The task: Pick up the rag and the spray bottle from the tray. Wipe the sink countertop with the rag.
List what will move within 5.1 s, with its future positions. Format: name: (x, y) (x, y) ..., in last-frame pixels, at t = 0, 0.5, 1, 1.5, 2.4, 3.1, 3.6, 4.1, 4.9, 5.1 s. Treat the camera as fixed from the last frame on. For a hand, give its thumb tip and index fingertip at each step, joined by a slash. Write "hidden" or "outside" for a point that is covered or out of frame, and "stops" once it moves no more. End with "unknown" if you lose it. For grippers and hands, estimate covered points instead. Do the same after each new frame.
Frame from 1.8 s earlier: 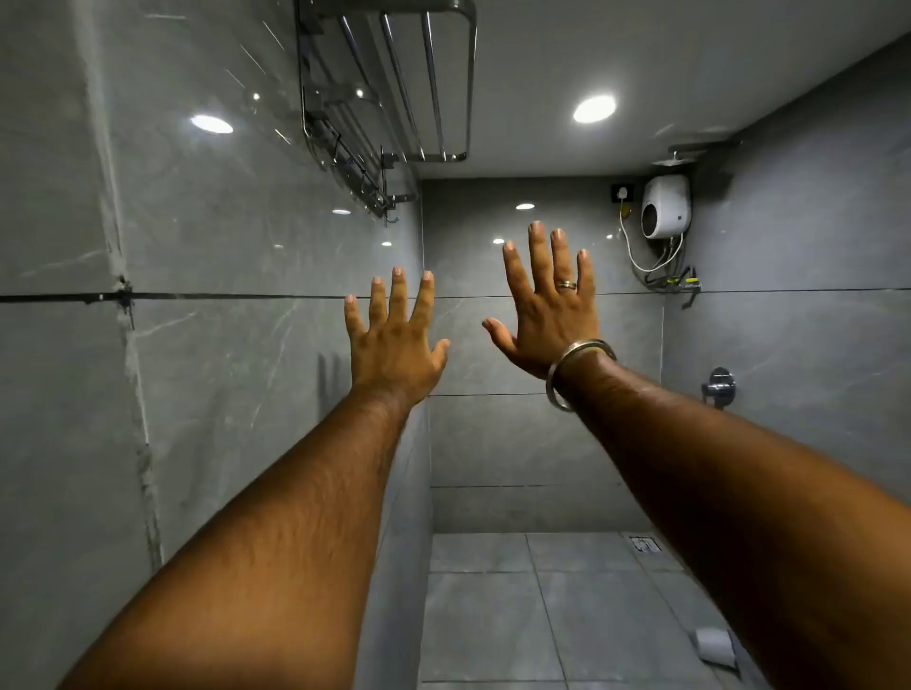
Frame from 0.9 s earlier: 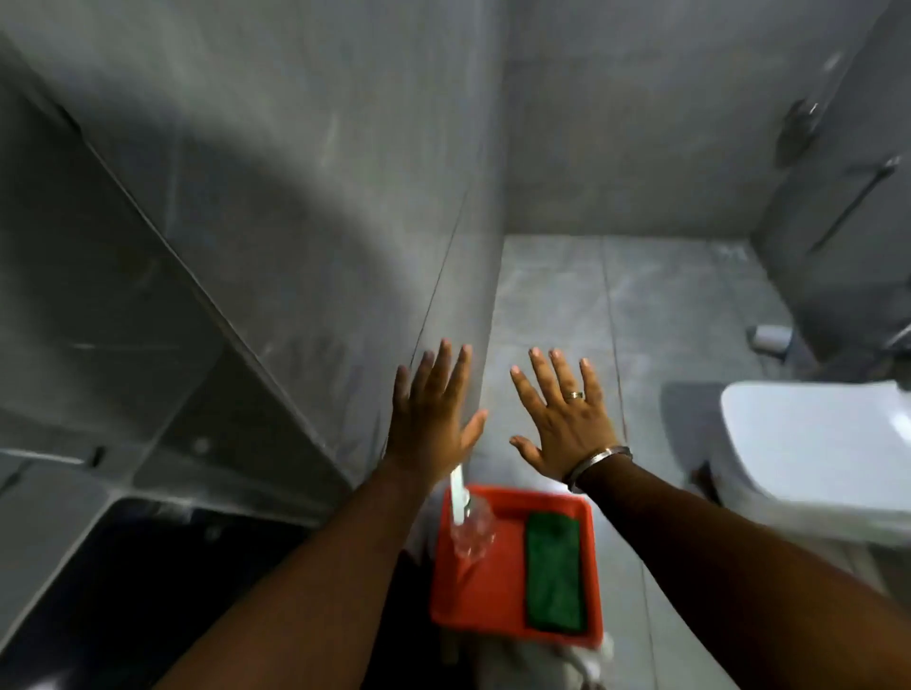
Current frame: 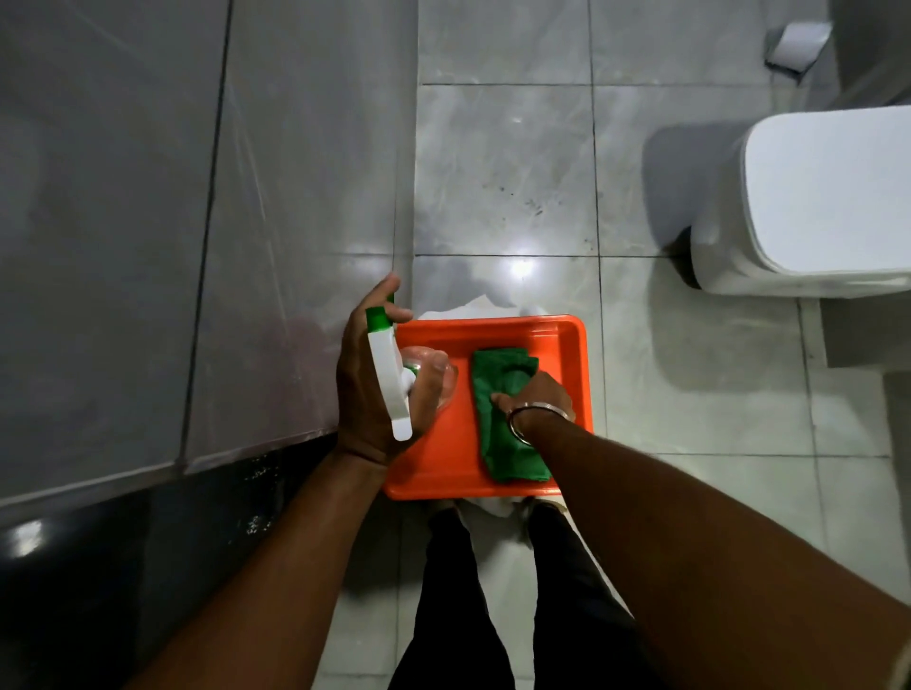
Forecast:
green rag: (510, 410) (630, 213) outside (716, 198) (455, 665) outside outside outside outside (126, 569)
clear spray bottle with white and green nozzle: (433, 411) (438, 377) (505, 358) (488, 395) (452, 413) stops
right hand: (488, 395)/(529, 388) (633, 200)/(608, 195) outside (718, 85)/(644, 160) (437, 627)/(401, 581) outside outside outside outside (161, 532)/(142, 469)

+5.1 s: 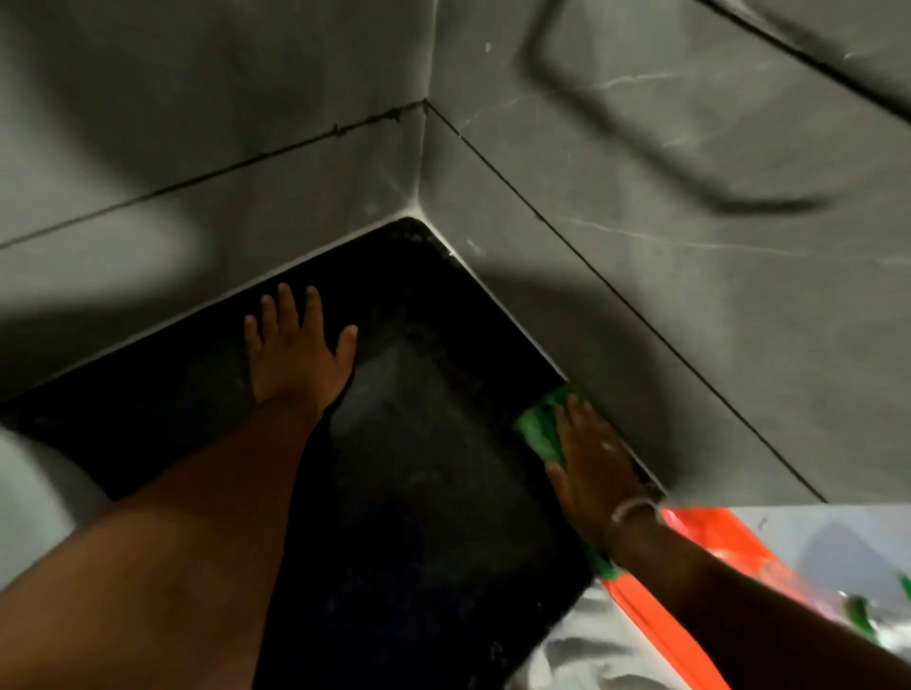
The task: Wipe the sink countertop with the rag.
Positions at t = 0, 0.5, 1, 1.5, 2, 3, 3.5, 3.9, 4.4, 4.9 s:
green rag: (569, 477) (498, 390) (480, 370) (517, 415) (513, 609) (575, 528) outside outside outside outside
left hand: (347, 329)/(305, 294) (375, 408)/(337, 366) (373, 403)/(329, 363) (370, 405)/(327, 364) (348, 454)/(316, 412) (332, 491)/(307, 443) outside outside outside outside
right hand: (549, 465)/(560, 416) (466, 379)/(478, 329) (456, 342)/(481, 302) (491, 398)/(507, 349) (485, 647)/(479, 569) (559, 538)/(568, 479) outside outside outside outside

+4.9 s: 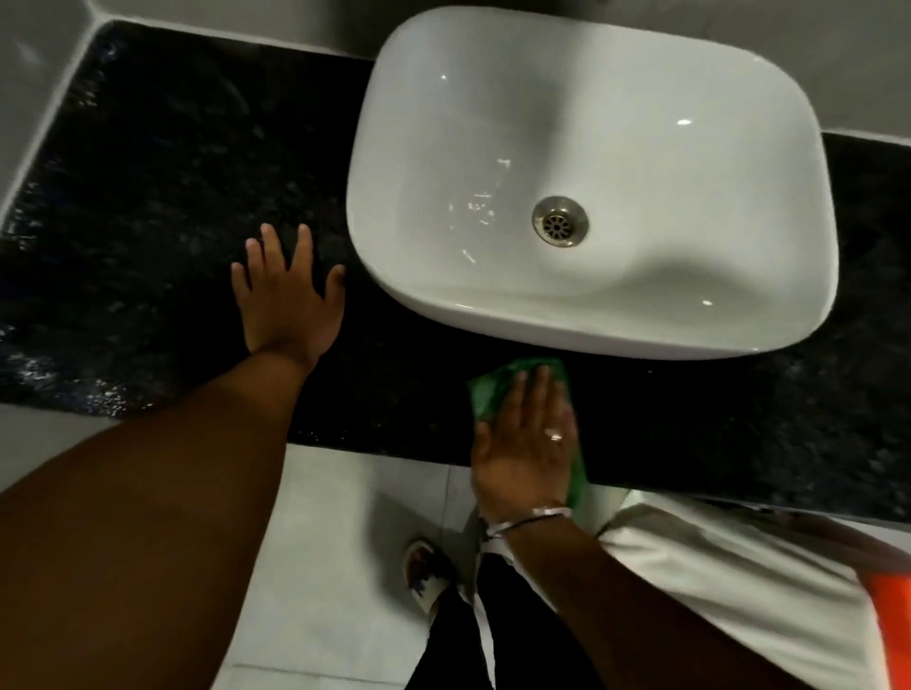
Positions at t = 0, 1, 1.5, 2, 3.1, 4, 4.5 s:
green rag: (527, 431) (257, 418) (221, 349) (247, 200) (174, 100) (126, 133) (178, 121)
left hand: (335, 272)/(300, 231) (133, 188)/(134, 145) (134, 183)/(137, 143) (116, 176)/(90, 132) (184, 65)/(148, 34) (128, 101)/(93, 73) (192, 100)/(195, 59)
right hand: (484, 426)/(522, 384) (213, 450)/(201, 397) (181, 370)/(192, 314) (209, 180)/(230, 140) (229, 126)/(249, 87) (224, 123)/(243, 82) (219, 96)/(258, 55)

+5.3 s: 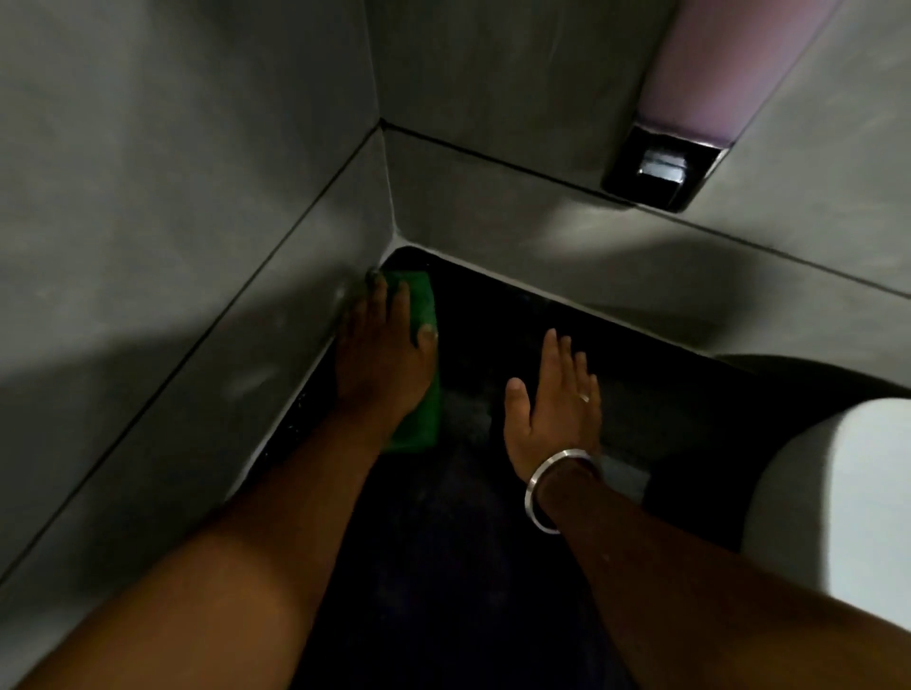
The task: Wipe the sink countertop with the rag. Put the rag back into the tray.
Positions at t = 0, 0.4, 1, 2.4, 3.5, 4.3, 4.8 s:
green rag: (401, 361) (404, 410) (298, 632) outside (244, 621) outside outside
left hand: (422, 338)/(395, 296) (431, 378)/(402, 330) (351, 587)/(306, 525) outside (263, 587)/(229, 516) outside/(423, 686) outside
right hand: (516, 381)/(554, 334) (517, 384)/(555, 335) (505, 386)/(544, 341) (497, 395)/(531, 352) (496, 383)/(528, 338) outside/(609, 651) outside

